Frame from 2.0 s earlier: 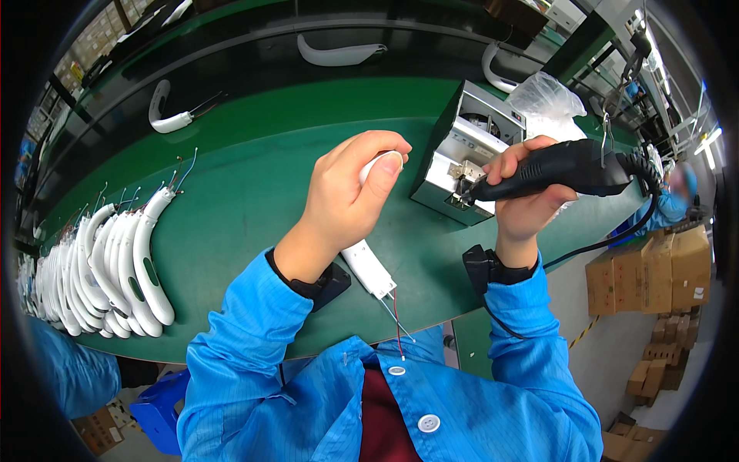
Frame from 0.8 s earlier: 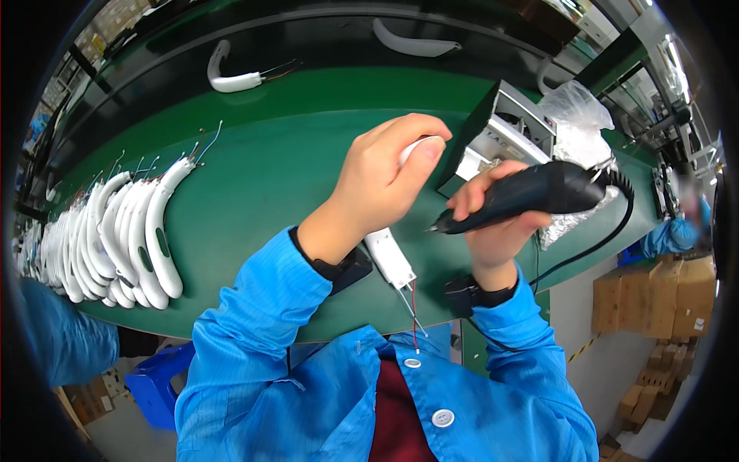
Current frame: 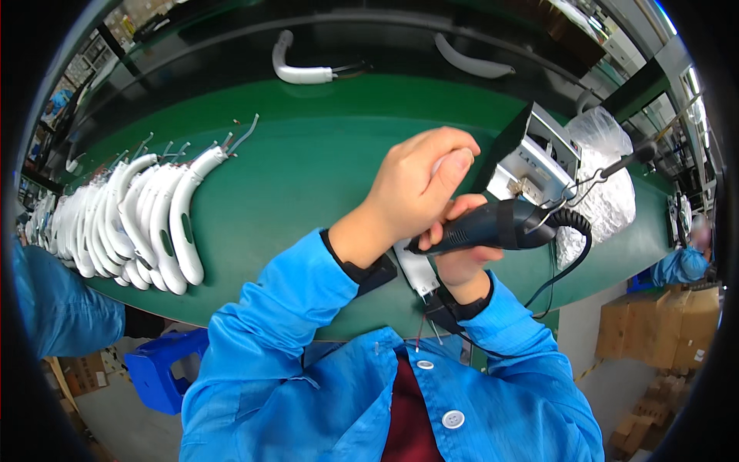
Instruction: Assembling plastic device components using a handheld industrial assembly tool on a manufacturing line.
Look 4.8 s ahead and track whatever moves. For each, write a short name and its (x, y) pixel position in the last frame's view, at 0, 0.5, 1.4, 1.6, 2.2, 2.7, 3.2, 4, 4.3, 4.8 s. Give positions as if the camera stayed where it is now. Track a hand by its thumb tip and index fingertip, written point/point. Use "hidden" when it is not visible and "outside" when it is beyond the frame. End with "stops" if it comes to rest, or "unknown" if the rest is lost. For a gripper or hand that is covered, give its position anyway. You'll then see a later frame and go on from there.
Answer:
black electric screwdriver: (491, 226) (528, 223) (528, 182) (528, 182) (528, 182) (544, 222) (597, 191) (584, 177) (569, 179) (523, 221)
white curved plastic housing with wires: (408, 246) (410, 54) (564, 114) stops
white curved plastic housing with wires: (285, 70) (285, 70) (268, 128) (232, 224) stops
white curved plastic housing with wires: (466, 64) (466, 64) (506, 75) (503, 47) (499, 130) (373, 228) (418, 234) (427, 237) (421, 242) (420, 243)
left hand: (465, 159)/(470, 152) (414, 56)/(401, 37) (296, 171)/(306, 156) (260, 292)/(282, 258) (480, 146)/(518, 99) (387, 180)/(387, 108) (457, 150)/(457, 130) (480, 169)/(472, 145) (477, 173)/(471, 147) (473, 175)/(467, 147)
right hand: (499, 264)/(451, 207) (499, 263)/(529, 210) (529, 93)/(528, 78) (506, 56)/(509, 51) (454, 80)/(425, 98) (571, 249)/(553, 179) (639, 225)/(603, 152) (626, 205)/(582, 141) (612, 201)/(564, 146) (577, 267)/(515, 185)

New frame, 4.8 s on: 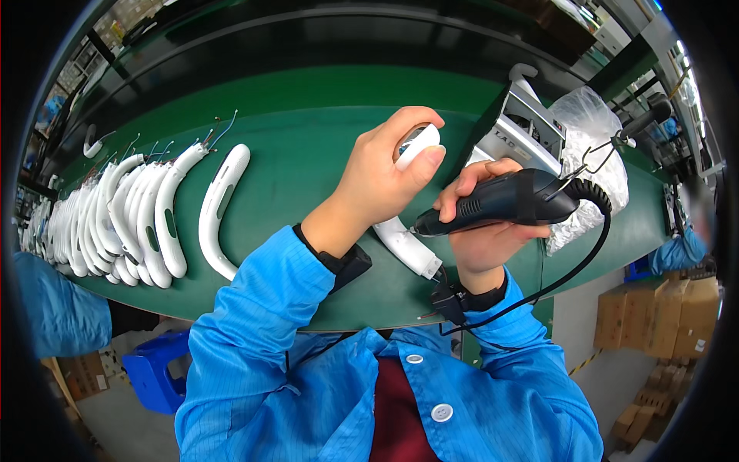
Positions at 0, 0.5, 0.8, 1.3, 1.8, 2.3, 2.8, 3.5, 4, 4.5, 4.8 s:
black electric screwdriver: (501, 201) (487, 198) (484, 198) (541, 175) (566, 144) (494, 203) (478, 210) (545, 234) (549, 209) (587, 168) (557, 143)
white curved plastic housing with wires: (210, 217) (210, 217) (210, 217) (210, 217) (210, 217) (210, 217) (210, 217) (210, 217) (210, 217) (314, 215) (395, 210)
white curved plastic housing with wires: (388, 226) (389, 227) (395, 229) (405, 233) (412, 231) (375, 235) (372, 238) (334, 19) (391, 30) stops
left hand: (440, 152)/(434, 124) (425, 167)/(420, 131) unknown
right hand: (561, 248)/(487, 161) (535, 228)/(461, 170) (534, 230)/(453, 176) (558, 202)/(517, 139) (576, 157)/(545, 127) (502, 242)/(451, 175) (469, 248)/(433, 195) (566, 274)/(532, 208) (563, 232)/(540, 173) (607, 188)/(579, 141) (563, 147)/(539, 126)

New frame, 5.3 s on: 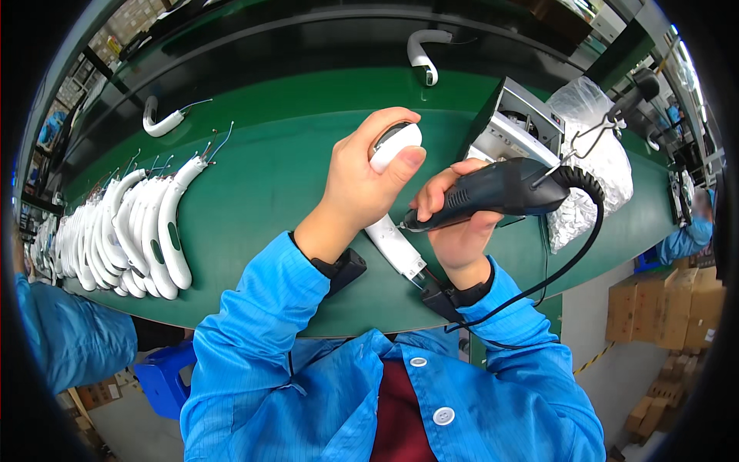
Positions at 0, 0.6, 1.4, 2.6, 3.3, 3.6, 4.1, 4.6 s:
black electric screwdriver: (491, 193) (469, 191) (559, 139) (444, 203) (523, 211) (517, 211) (599, 168) (547, 162)
white curved plastic housing with wires: (378, 225) (369, 233) hidden (357, 239) (515, 64) stops
white curved plastic housing with wires: (154, 126) (154, 126) (154, 126) (154, 126) (154, 126) (238, 99) (355, 241) (364, 260)
right hand: (499, 225)/(452, 162) (468, 222)/(429, 174) (565, 147)/(532, 126) (438, 244)/(400, 184) (529, 245)/(494, 181) (518, 243)/(484, 180) (610, 190)/(578, 135) (551, 169)/(518, 146)

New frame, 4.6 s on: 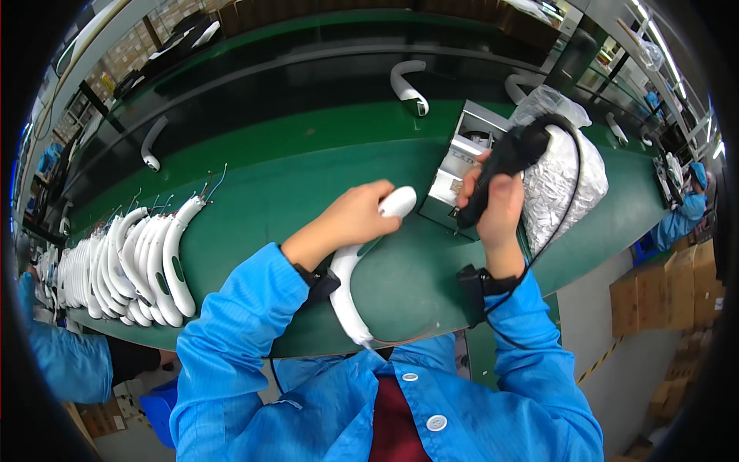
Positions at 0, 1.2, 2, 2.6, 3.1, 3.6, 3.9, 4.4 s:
black electric screwdriver: (505, 169) (449, 205) (500, 146) (543, 163) (527, 171) (507, 147) (464, 206) (433, 220)
white curved plastic housing with wires: (342, 268) (348, 227) (346, 227) (338, 228) (340, 235) (341, 241) (342, 246) (351, 252)
left hand: (398, 224)/(392, 196) (394, 178)/(382, 152) (382, 188)/(377, 154) (368, 184)/(378, 154) (369, 182)/(376, 154) (363, 185)/(372, 153) (372, 184)/(377, 152) (372, 184)/(378, 154)
right hand: (506, 174)/(479, 160) (444, 234)/(412, 198) (502, 159)/(479, 143) (561, 179)/(526, 139) (540, 185)/(511, 152) (514, 153)/(490, 142) (476, 232)/(435, 185) (436, 252)/(403, 203)

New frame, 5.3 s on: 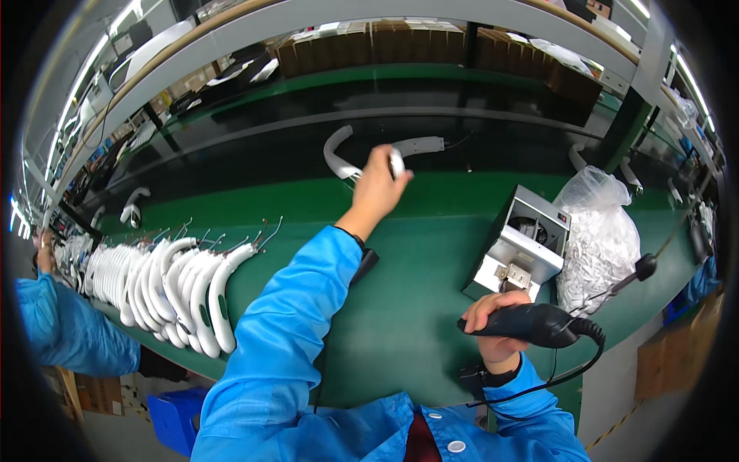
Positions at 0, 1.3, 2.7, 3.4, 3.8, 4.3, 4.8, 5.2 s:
black electric screwdriver: (522, 323) (566, 284) (486, 312) (563, 284) (541, 248) (485, 325) (473, 326) (530, 331)
white curved plastic housing with wires: (397, 151) (496, 211) stops
white curved plastic housing with wires: (330, 151) (358, 325) (410, 337) (411, 335) (412, 333) (407, 335) (403, 339) (377, 305)
left hand: (410, 175)/(390, 153) (328, 236)/(354, 227) (452, 277)/(455, 257) (461, 282)/(464, 261) (463, 279)/(464, 257) (460, 273)/(463, 253) (453, 277)/(455, 256) (409, 233)/(403, 213)
right hand: (521, 358)/(498, 298) (574, 290)/(556, 253) (482, 338)/(454, 294) (572, 307)/(546, 255) (544, 258)/(526, 242) (490, 354)/(458, 301) (473, 356)/(446, 306) (544, 365)/(521, 294)

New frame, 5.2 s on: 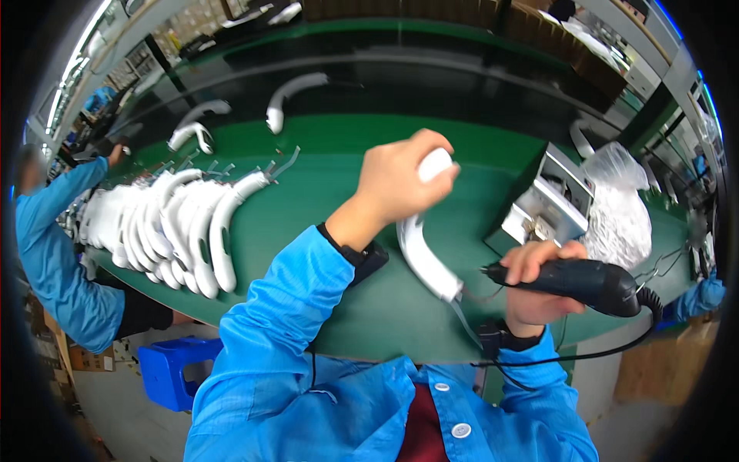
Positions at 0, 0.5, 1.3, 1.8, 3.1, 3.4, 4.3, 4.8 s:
black electric screwdriver: (566, 281) (540, 258) (564, 238) (604, 217) (526, 240) (552, 250) (604, 235) (600, 235)
white curved plastic housing with wires: (411, 237) (554, 139) stops
white curved plastic housing with wires: (285, 91) (285, 91) (367, 261) (446, 266) (469, 255) (470, 254) (451, 260) hidden
left hand: (447, 167)/(442, 146) (391, 111)/(388, 96) (377, 148)/(368, 163) (470, 184)/(476, 179) (487, 188)/(483, 178) (487, 192)/(483, 181) (489, 195)/(484, 180) unknown
right hand: (578, 317)/(558, 242) (538, 282)/(516, 230) (565, 251)/(552, 209) (615, 228)/(592, 195) (529, 263)/(495, 225) (561, 273)/(526, 222) (614, 258)/(592, 207) (615, 255)/(589, 213)

